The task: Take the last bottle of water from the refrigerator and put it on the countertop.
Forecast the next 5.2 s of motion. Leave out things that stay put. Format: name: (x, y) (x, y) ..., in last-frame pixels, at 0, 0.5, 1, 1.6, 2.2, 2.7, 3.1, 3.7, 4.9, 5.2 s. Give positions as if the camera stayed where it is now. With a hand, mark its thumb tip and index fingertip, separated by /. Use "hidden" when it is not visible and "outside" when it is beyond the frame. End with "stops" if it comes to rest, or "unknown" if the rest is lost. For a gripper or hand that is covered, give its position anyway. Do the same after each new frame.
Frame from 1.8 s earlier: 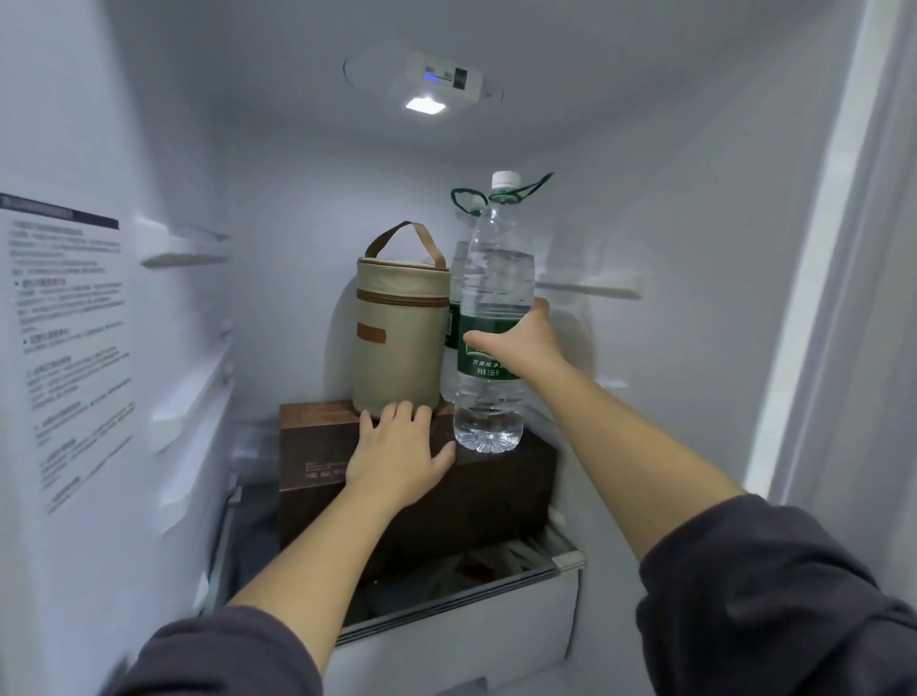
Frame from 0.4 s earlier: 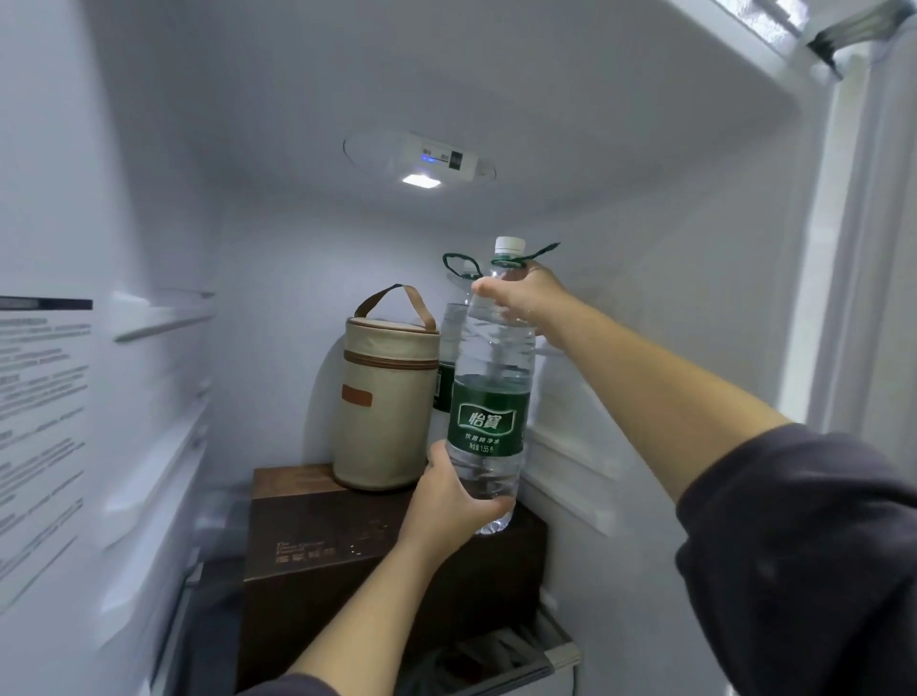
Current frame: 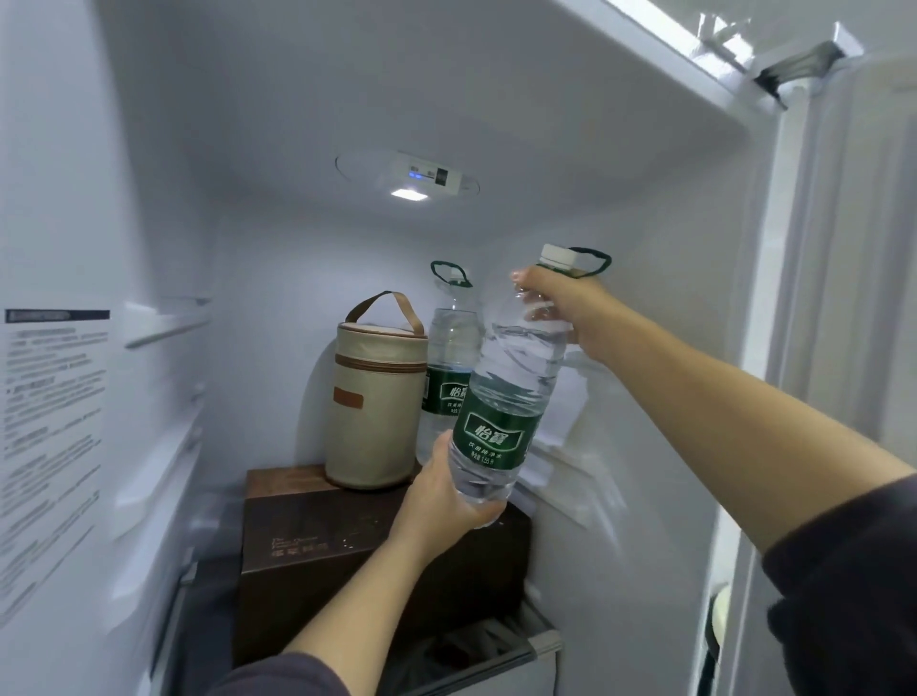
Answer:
large water bottle with green label: (510, 387) (554, 412) (605, 510) (781, 695) hidden hidden hidden hidden hidden hidden
left hand: (513, 501)/(477, 431) (512, 516)/(481, 442) (499, 635)/(418, 509) outside/(445, 591) outside unknown
right hand: (510, 274)/(517, 286) (582, 318)/(591, 314) (717, 379)/(725, 378) outside unknown

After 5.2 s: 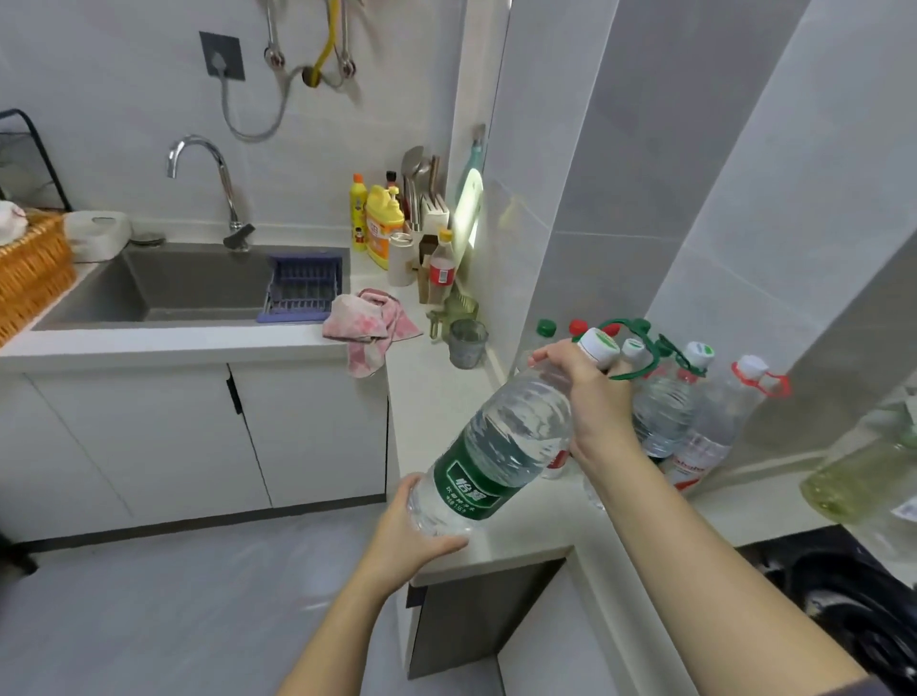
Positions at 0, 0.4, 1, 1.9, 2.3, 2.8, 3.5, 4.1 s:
large water bottle with green label: (504, 442) (531, 442) (561, 444) (599, 434) (599, 430) (600, 428) (637, 479) hidden
left hand: (468, 544)/(434, 480) (525, 528)/(494, 490) (553, 514)/(517, 492) (588, 506)/(547, 450) (590, 506)/(540, 440) (541, 492)/(513, 429) (361, 645)/(290, 567) unknown
right hand: (540, 356)/(541, 357) (536, 372)/(544, 383) (568, 379)/(573, 385) (607, 373)/(609, 371) (608, 374)/(611, 372) (600, 394)/(625, 376) (459, 569)/(486, 479) unknown

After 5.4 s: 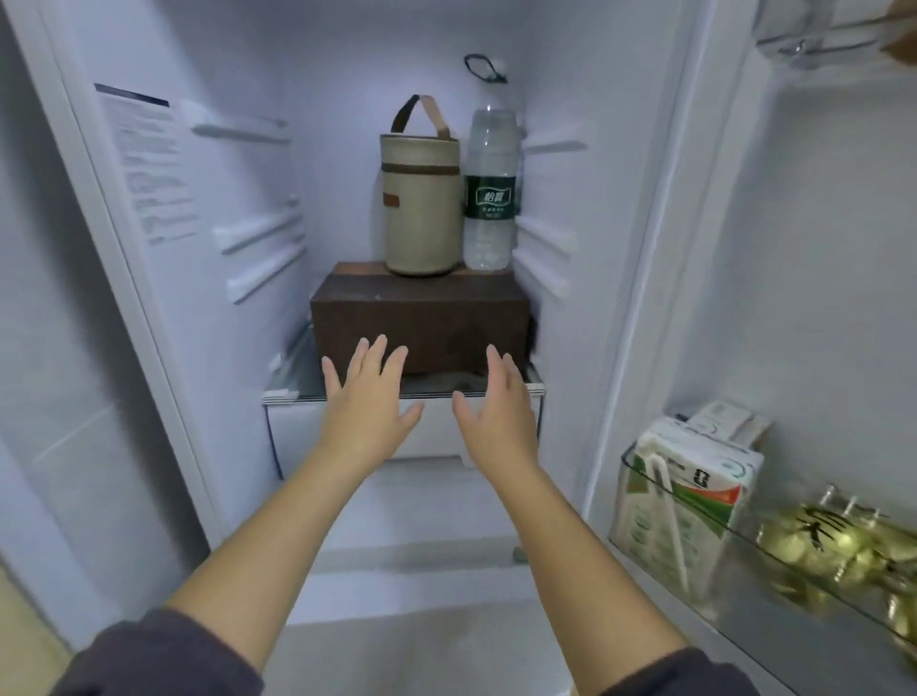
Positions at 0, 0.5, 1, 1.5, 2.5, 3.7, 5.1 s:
large water bottle with green label: (490, 175) (490, 175) (487, 176) (492, 177) (495, 174) (528, 208) hidden
left hand: (418, 397)/(396, 341) (415, 263)/(398, 237) (408, 265)/(389, 247) (408, 266)/(389, 247) (431, 256)/(411, 224) (516, 319)/(487, 257) unknown
right hand: (458, 391)/(494, 345) (465, 246)/(500, 211) (471, 190)/(514, 172) (469, 192)/(521, 171) (468, 138)/(530, 117) (537, 75)/(535, 74) unknown

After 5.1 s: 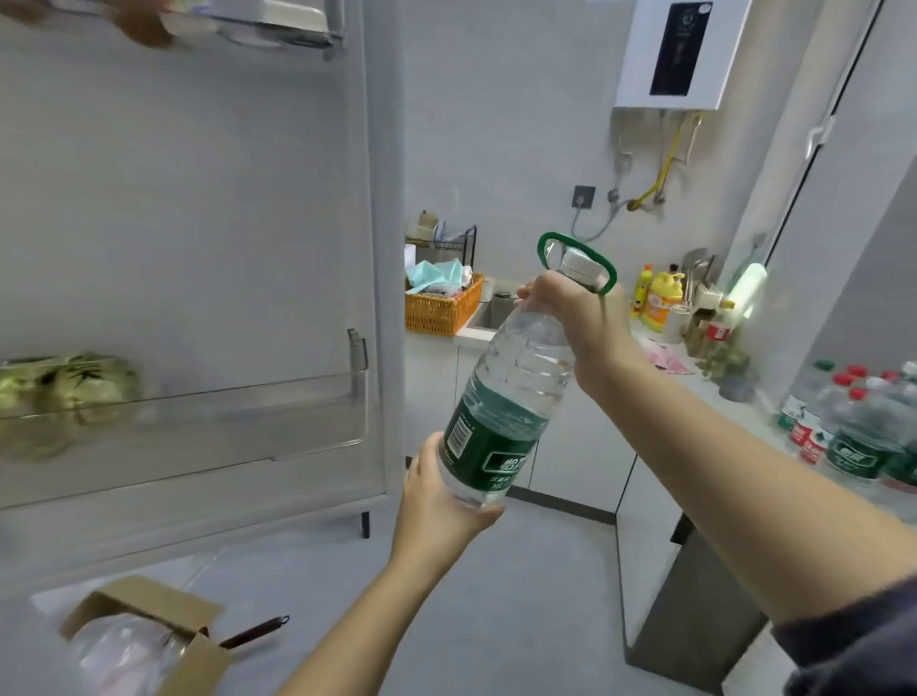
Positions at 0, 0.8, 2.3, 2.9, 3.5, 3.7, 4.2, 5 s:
large water bottle with green label: (516, 387) (754, 393) (777, 363) (799, 361) (797, 362) (795, 362) (801, 363) (805, 364)
left hand: (507, 507)/(457, 432) (711, 489)/(672, 429) (769, 434)/(747, 413) (792, 431)/(771, 406) (782, 433)/(765, 406) (779, 432)/(763, 406) (786, 433)/(768, 408) (825, 453)/(811, 453)
right hand: (529, 287)/(527, 289) (763, 330)/(768, 333) (778, 343)/(783, 329) (811, 342)/(806, 330) (807, 341)/(803, 327) (803, 338)/(800, 327) (810, 341)/(805, 330) (855, 397)/(838, 372)

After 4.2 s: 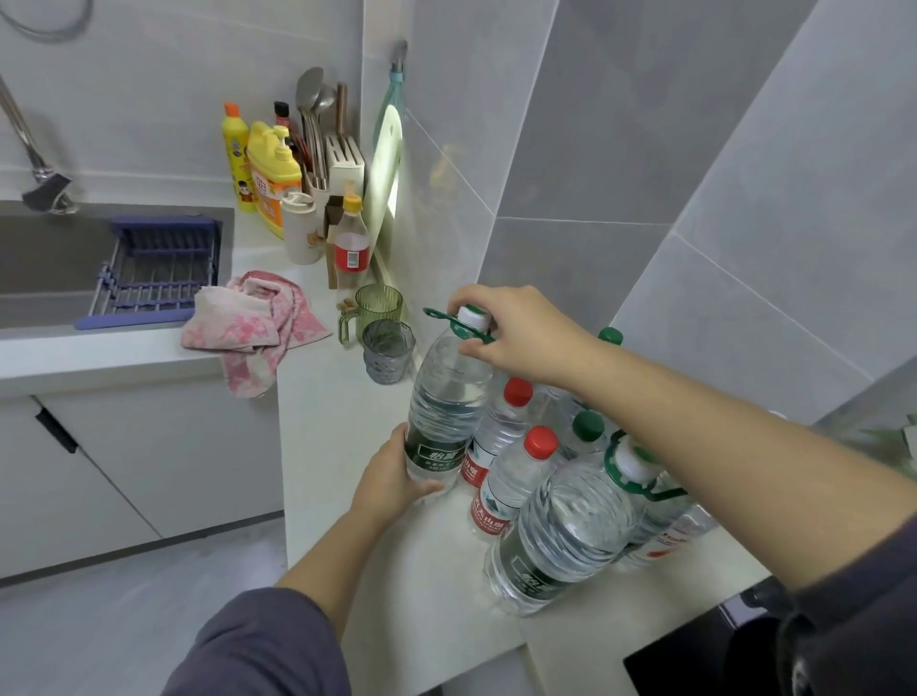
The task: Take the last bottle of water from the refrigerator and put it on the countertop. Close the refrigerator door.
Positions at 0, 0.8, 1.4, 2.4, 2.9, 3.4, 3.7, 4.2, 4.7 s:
left hand: (449, 485)/(424, 430) (501, 519)/(485, 510) (499, 524)/(479, 501) unknown
right hand: (456, 345)/(448, 312) (535, 448)/(508, 371) (535, 444)/(505, 369) outside unknown

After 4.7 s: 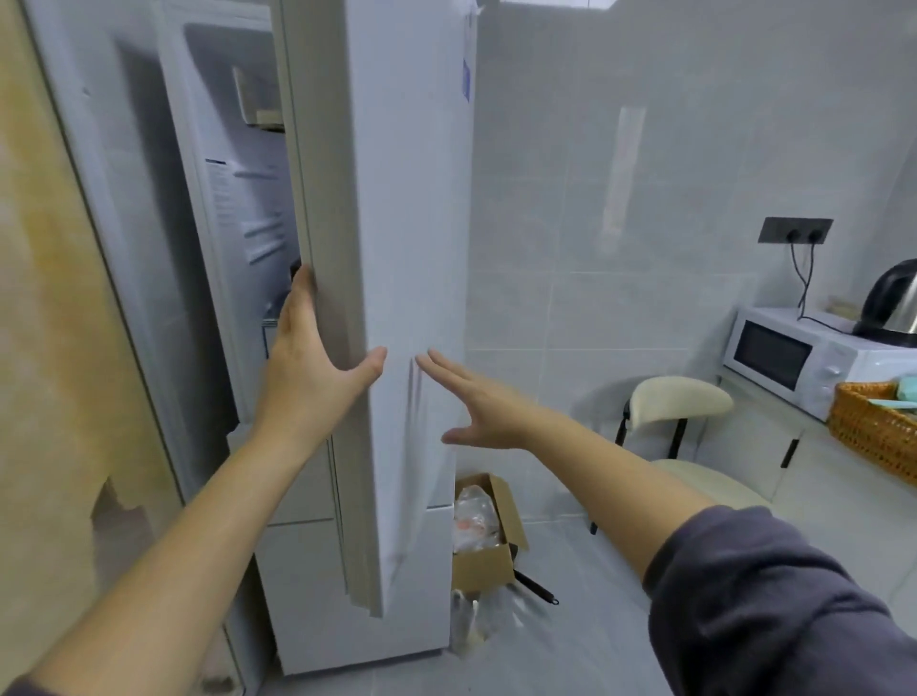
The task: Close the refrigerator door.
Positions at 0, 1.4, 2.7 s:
white refrigerator door: (387, 273) (312, 205) (305, 206)
left hand: (384, 346)/(309, 261) (175, 287)/(166, 277) (251, 310)/(227, 249)
right hand: (440, 436)/(416, 352) (327, 334)/(303, 259) (330, 315)/(311, 246)

